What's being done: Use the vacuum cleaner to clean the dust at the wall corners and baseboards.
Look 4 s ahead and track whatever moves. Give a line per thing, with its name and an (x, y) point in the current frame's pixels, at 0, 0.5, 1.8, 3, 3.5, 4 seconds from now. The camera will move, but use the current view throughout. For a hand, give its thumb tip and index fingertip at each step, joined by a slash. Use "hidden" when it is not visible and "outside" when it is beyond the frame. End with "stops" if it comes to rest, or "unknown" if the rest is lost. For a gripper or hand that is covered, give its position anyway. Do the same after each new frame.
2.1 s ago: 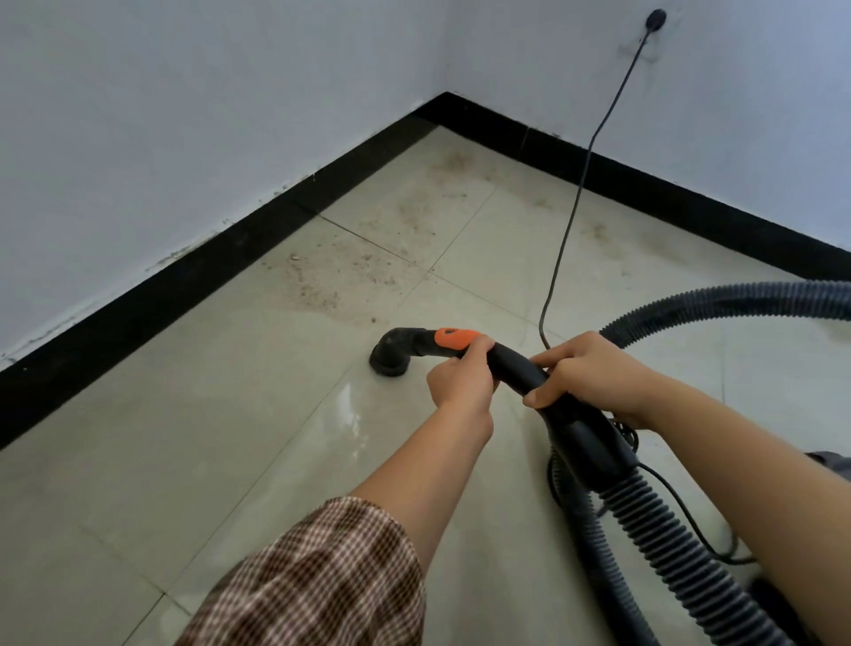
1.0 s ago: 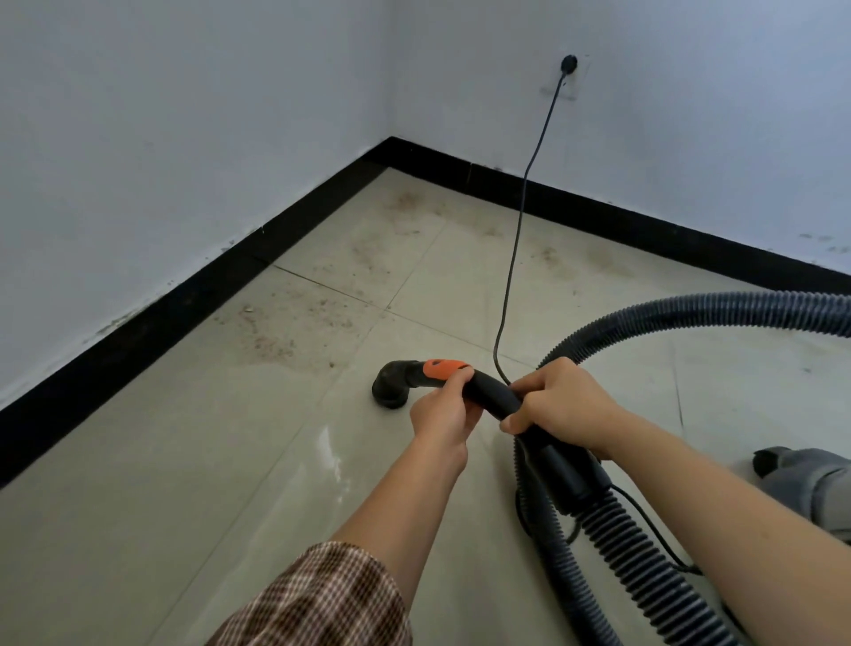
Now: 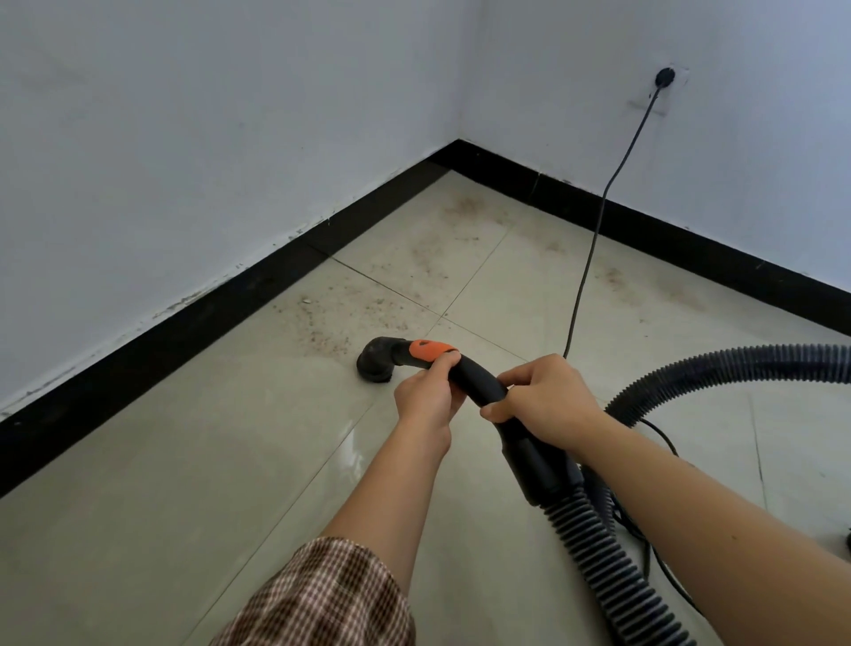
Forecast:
black and orange vacuum handle with brush nozzle and hose: (476, 381) (431, 368) (376, 345) (355, 321) (360, 306) (376, 303)
left hand: (461, 357)/(459, 363) (414, 344)/(412, 351) (361, 328)/(361, 334) (338, 305)/(334, 309) (349, 289)/(347, 295) (366, 287)/(363, 291)
right hand: (484, 410)/(483, 398) (435, 397)/(439, 375) (389, 372)/(386, 364) (361, 339)/(365, 337) (363, 324)/(364, 321) (375, 321)/(377, 317)

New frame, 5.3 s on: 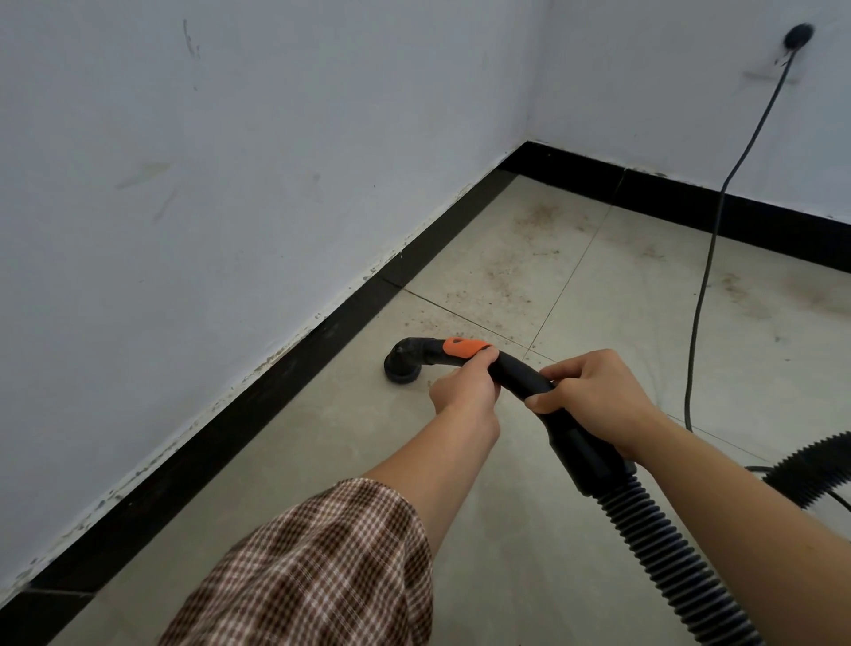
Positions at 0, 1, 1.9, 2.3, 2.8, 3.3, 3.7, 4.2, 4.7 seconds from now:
black and orange vacuum handle with brush nozzle and hose: (516, 376) (592, 402) (671, 420) (636, 404) (594, 391) (562, 384) (533, 374) (519, 375) (542, 376)
left hand: (499, 349)/(483, 366) (568, 374)/(547, 389) (642, 390)/(619, 394) (613, 374)/(587, 379) (572, 364)/(554, 370) (540, 356)/(521, 367) (513, 348)/(501, 359) (499, 350)/(489, 362) (522, 349)/(514, 362)
right hand: (532, 405)/(527, 392) (614, 439)/(607, 424) (696, 457)/(690, 448) (652, 438)/(649, 426) (607, 422)/(611, 406) (574, 415)/(579, 400) (542, 402)/(544, 381) (531, 406)/(530, 382) (556, 408)/(557, 392)

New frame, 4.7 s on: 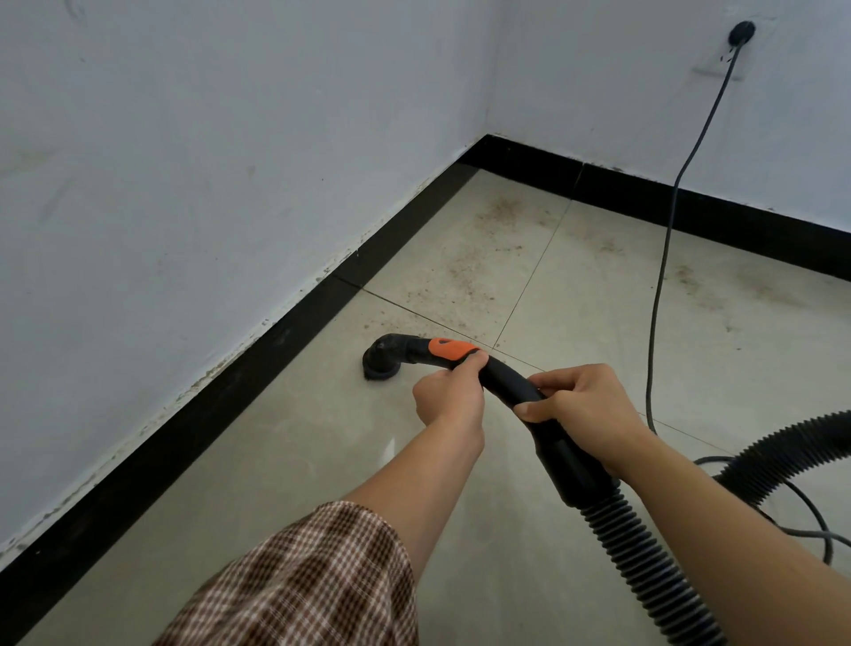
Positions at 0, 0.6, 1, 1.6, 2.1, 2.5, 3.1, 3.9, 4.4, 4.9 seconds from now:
black and orange vacuum handle with brush nozzle and hose: (504, 381) (442, 360) (426, 357) (435, 351) (476, 364) (499, 372) (534, 375) (621, 403) (662, 420) (615, 398)
left hand: (483, 352)/(475, 366) (430, 337)/(422, 344) (413, 334)/(406, 340) (421, 328)/(421, 332) (463, 340)/(458, 345) (482, 346)/(477, 351) (516, 350)/(510, 353) (596, 374)/(590, 382) (631, 387)/(623, 397) (591, 372)/(590, 376)
right hand: (519, 415)/(519, 399) (446, 389)/(447, 375) (424, 384)/(429, 374) (430, 377)/(441, 374) (476, 393)/(480, 383) (504, 402)/(503, 389) (542, 408)/(542, 398) (633, 439)/(645, 434) (675, 457)/(687, 449) (617, 426)/(620, 417)

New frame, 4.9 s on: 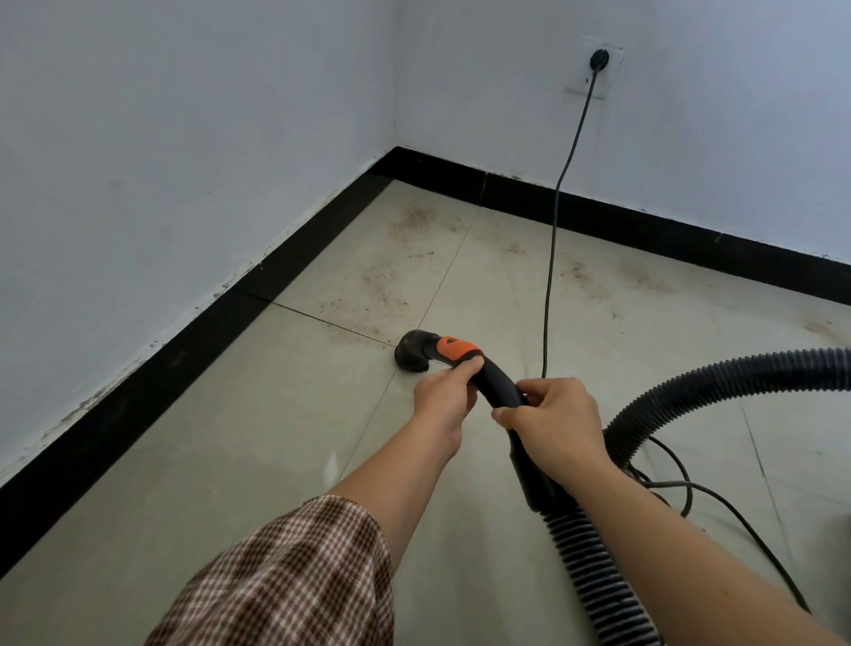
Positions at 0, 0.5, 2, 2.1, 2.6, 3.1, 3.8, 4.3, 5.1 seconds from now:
black and orange vacuum handle with brush nozzle and hose: (497, 385) (489, 374) (456, 315) (450, 314) (415, 311) (367, 311) (398, 302) (446, 305) (518, 312)
left hand: (480, 363)/(479, 367) (475, 353)/(475, 354) (441, 307)/(441, 314) (436, 308)/(434, 313) (402, 305)/(398, 309) (354, 305)/(351, 309) (383, 293)/(382, 297) (430, 295)/(429, 301) (503, 304)/(498, 309)
right hand: (496, 409)/(497, 401) (485, 395)/(485, 384) (467, 331)/(461, 321) (461, 329)/(455, 317) (426, 326)/(420, 305) (378, 323)/(373, 316) (407, 315)/(412, 319) (453, 319)/(456, 323) (528, 330)/(529, 328)

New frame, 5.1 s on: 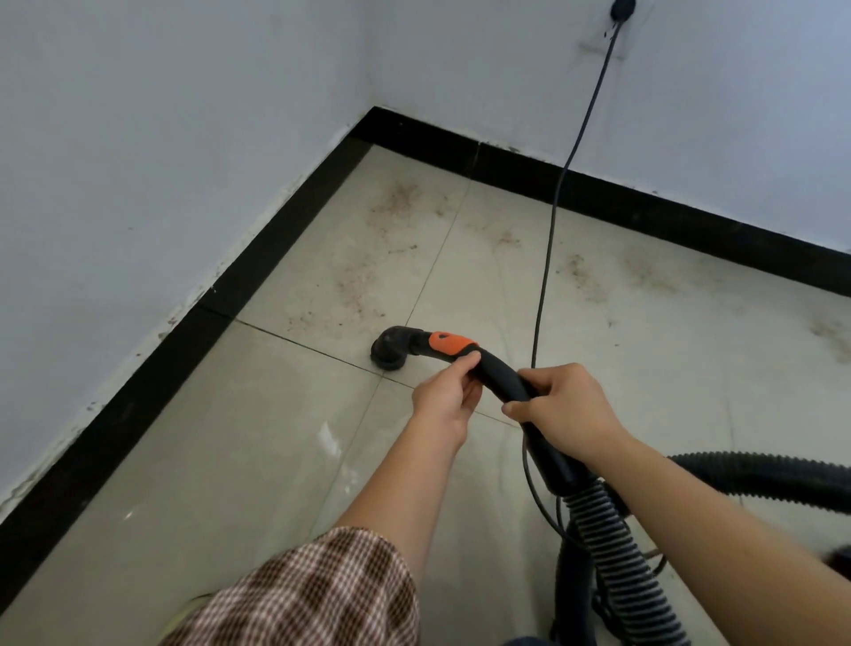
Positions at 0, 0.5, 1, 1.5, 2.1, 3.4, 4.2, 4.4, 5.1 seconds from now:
black and orange vacuum handle with brush nozzle and hose: (499, 376) (482, 355) (438, 343) (390, 333) (351, 317) (385, 324) (447, 348) (467, 355) (490, 337)
left hand: (483, 359)/(478, 361) (468, 339)/(465, 340) (426, 329)/(421, 333) (377, 318)/(375, 324) (336, 302)/(335, 307) (371, 308)/(363, 311) (438, 332)/(428, 336) (457, 339)/(447, 342) (482, 320)/(473, 323)
right hand: (507, 407)/(509, 403) (487, 379)/(492, 379) (445, 367)/(444, 363) (396, 356)/(397, 349) (352, 338)/(356, 327) (387, 346)/(391, 338) (449, 374)/(451, 363) (470, 383)/(471, 372) (487, 358)/(490, 355)

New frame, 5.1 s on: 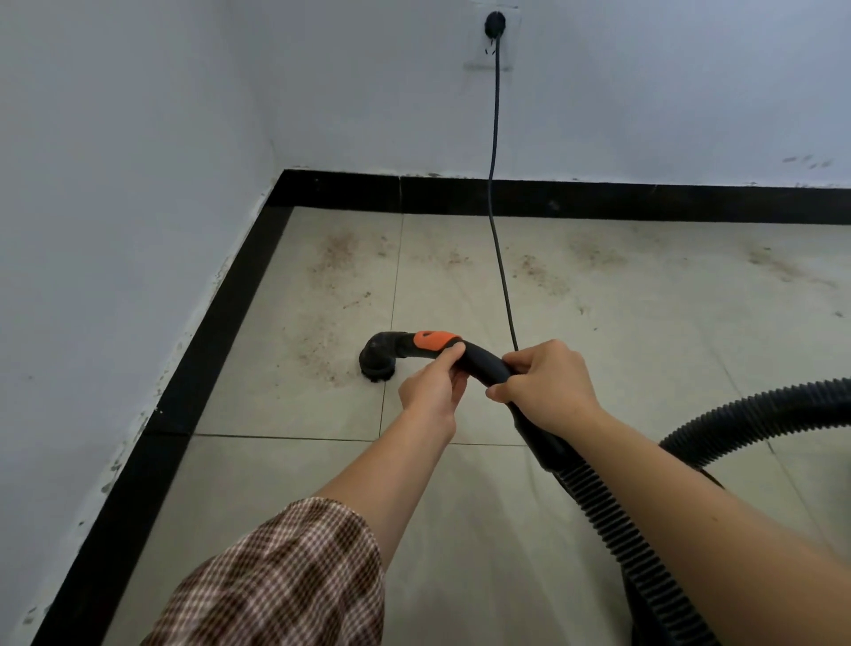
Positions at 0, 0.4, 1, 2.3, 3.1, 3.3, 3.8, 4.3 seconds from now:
black and orange vacuum handle with brush nozzle and hose: (484, 365) (475, 359) (434, 368) (350, 373) (361, 362) (376, 362) (423, 360) (452, 358)
left hand: (469, 349)/(461, 355) (460, 343)/(451, 351) (418, 352)/(407, 362) (334, 355)/(323, 365) (346, 343)/(338, 350) (362, 343)/(351, 352) (409, 341)/(397, 348) (439, 343)/(433, 345)
right hand: (490, 389)/(492, 384) (484, 382)/(484, 379) (445, 389)/(442, 384) (361, 393)/(358, 381) (371, 383)/(369, 382) (385, 382)/(382, 378) (432, 382)/(430, 381) (460, 381)/(462, 383)

